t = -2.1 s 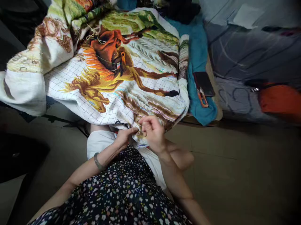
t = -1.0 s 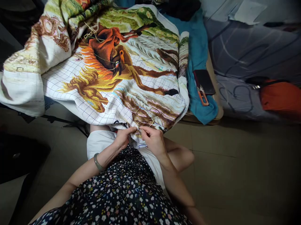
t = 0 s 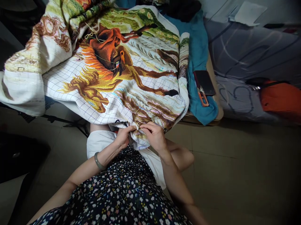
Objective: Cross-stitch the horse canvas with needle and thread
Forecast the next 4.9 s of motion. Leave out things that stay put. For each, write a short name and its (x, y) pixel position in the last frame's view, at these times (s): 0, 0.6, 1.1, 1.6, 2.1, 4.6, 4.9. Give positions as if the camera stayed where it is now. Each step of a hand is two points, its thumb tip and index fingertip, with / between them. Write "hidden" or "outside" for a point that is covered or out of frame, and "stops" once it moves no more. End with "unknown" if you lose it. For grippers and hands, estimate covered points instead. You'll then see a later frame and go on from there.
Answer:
horse cross-stitch canvas: (123, 73) (123, 73) (124, 73) (123, 73) (124, 72) (125, 72) (116, 61)
needle with pale thread: (139, 128) (136, 126) (97, 167) (135, 128) (139, 128) hidden hidden
left hand: (137, 127)/(134, 124) (138, 130)/(134, 125) (139, 126)/(135, 117) (137, 127)/(134, 123) (138, 127)/(134, 118) (136, 138)/(130, 132) (132, 119)/(128, 112)
right hand: (143, 127)/(138, 128) (139, 125)/(135, 126) (92, 172)/(94, 172) (138, 129)/(134, 129) (142, 129)/(137, 127) unknown

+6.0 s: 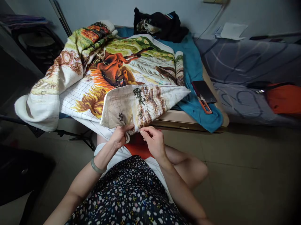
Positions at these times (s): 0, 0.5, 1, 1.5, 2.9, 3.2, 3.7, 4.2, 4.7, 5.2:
needle with pale thread: (139, 131) (137, 129) (136, 129) (136, 129) (139, 124) (151, 99) hidden hidden hidden hidden
orange thread snips: (204, 105) (204, 105) (204, 105) (204, 105) (204, 105) (204, 105) (187, 113) (168, 122) (147, 132) (142, 127)
right hand: (141, 130)/(139, 131) (139, 130)/(136, 130) (138, 130)/(136, 130) (138, 130)/(136, 130) (141, 124)/(138, 125) (156, 83)/(160, 93) (200, 92)/(197, 92) unknown

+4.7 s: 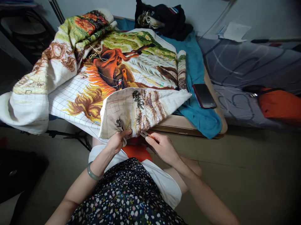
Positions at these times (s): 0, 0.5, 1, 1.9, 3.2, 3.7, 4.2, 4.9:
horse cross-stitch canvas: (120, 80) (118, 81) (120, 79) (123, 89) (124, 85) (124, 83) (128, 85) (124, 82)
orange thread snips: (145, 135) (140, 130) hidden hidden hidden hidden hidden hidden
left hand: (133, 130)/(131, 123) (133, 131)/(131, 124) (133, 130)/(129, 121) (145, 161)/(153, 157) (104, 131)/(106, 127) (103, 141)/(102, 147) (111, 143)/(108, 148) (106, 129)/(107, 130)
right hand: (146, 137)/(148, 144) (139, 131)/(147, 141) unknown

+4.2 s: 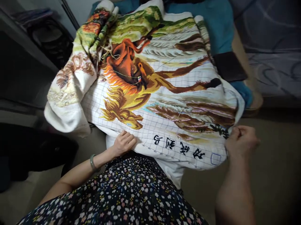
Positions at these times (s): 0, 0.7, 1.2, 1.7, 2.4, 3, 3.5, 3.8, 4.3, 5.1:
horse cross-stitch canvas: (143, 80) (140, 78) (145, 75) (152, 78) (149, 75) stops
needle with pale thread: hidden hidden hidden hidden (194, 101) (152, 122) stops
left hand: (134, 139)/(132, 143) (128, 126)/(129, 127) (139, 128)/(137, 132) (148, 132)/(150, 134) (152, 117)/(149, 112) stops
right hand: (231, 130)/(236, 129) (257, 134)/(268, 140) (177, 143)/(176, 142) (187, 145)/(189, 141) (185, 108)/(183, 109) (154, 124)/(150, 122) (154, 124)/(150, 122) (155, 124)/(150, 121) (154, 123)/(150, 121) (153, 122)/(150, 122)

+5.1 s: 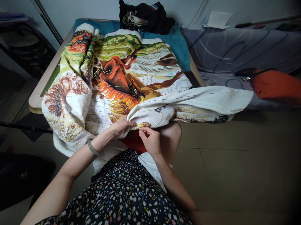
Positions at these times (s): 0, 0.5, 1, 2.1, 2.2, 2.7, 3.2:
needle with pale thread: (138, 129) (138, 129) (137, 125) (144, 126) (138, 129) (138, 128) (137, 124)
right hand: (140, 131)/(137, 130) (140, 130)/(137, 129) (139, 126)/(136, 125) (145, 124)/(145, 124) (141, 129)/(139, 130) (139, 128)/(137, 131) (138, 126)/(136, 124)

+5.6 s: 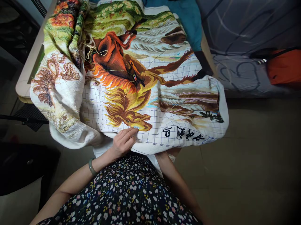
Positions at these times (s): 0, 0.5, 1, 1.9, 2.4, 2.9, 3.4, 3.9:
horse cross-stitch canvas: (139, 76) (138, 76) (138, 76) (133, 77) stops
needle with pale thread: hidden hidden hidden (139, 130) (136, 129) (134, 129) (135, 127) (135, 125)
left hand: (135, 140)/(135, 143) (133, 139)/(137, 141) (123, 144)/(127, 147) (133, 130)/(132, 123) (133, 130)/(133, 124) (133, 131)/(133, 126) (133, 131)/(133, 125) (134, 129)/(132, 122)

